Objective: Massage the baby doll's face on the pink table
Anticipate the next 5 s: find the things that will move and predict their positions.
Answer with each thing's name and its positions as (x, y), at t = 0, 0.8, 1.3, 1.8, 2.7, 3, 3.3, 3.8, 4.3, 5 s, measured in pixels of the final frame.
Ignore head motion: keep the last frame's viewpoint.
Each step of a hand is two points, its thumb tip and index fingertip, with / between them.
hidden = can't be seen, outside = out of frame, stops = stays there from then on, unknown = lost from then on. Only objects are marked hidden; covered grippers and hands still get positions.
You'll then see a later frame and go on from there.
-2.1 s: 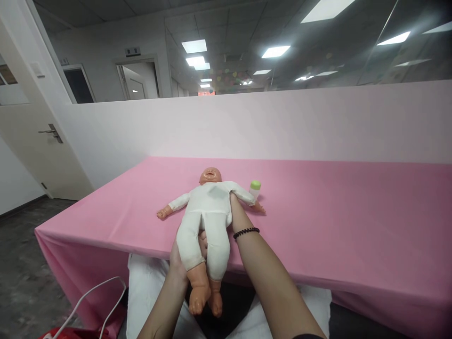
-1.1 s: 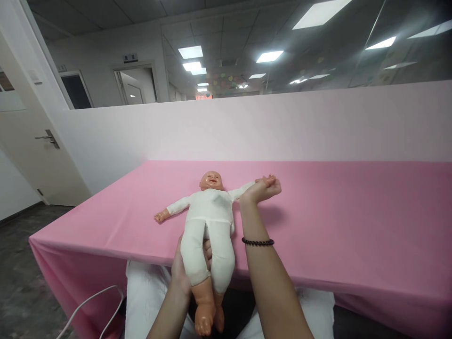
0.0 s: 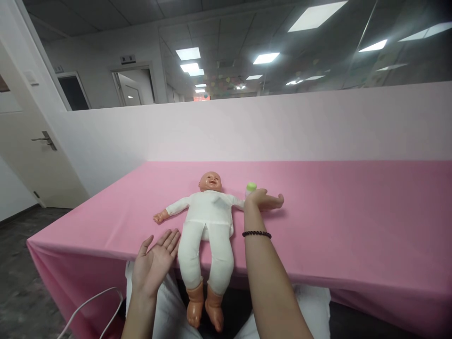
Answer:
baby doll in white suit: (209, 218) (208, 220) (208, 229) stops
right hand: (264, 195)/(282, 194) (219, 171)/(217, 173) (219, 177)/(216, 181) (212, 179)/(211, 179) stops

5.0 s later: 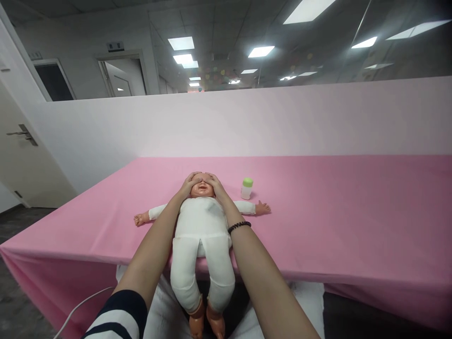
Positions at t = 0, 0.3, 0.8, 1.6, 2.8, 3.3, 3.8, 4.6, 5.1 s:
left hand: (202, 179)/(201, 173) (202, 179)/(201, 174) (199, 176)/(201, 174) (198, 176)/(200, 174) (198, 175)/(200, 174) (201, 178)/(201, 174) (198, 176)/(200, 174) (197, 176)/(200, 174) (201, 190)/(197, 168)
right hand: (204, 178)/(205, 173) (204, 178)/(205, 174) (206, 177)/(205, 174) (206, 179)/(206, 174) (206, 177)/(205, 174) (203, 178)/(204, 173) (206, 176)/(205, 174) (206, 176)/(204, 173) (203, 189)/(211, 173)

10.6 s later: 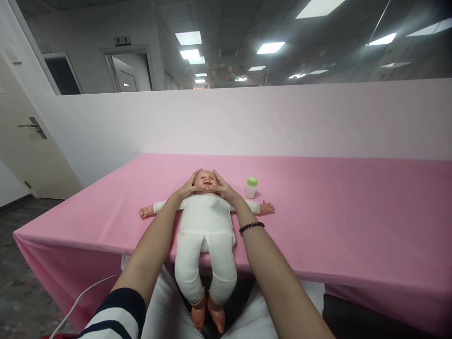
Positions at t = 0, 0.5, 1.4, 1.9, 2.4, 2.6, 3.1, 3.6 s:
left hand: (205, 188)/(202, 168) (207, 189)/(202, 168) (207, 189)/(202, 168) (205, 188)/(202, 168) (204, 188)/(201, 168) (204, 188)/(201, 168) (200, 178)/(202, 169) (200, 174)/(203, 170)

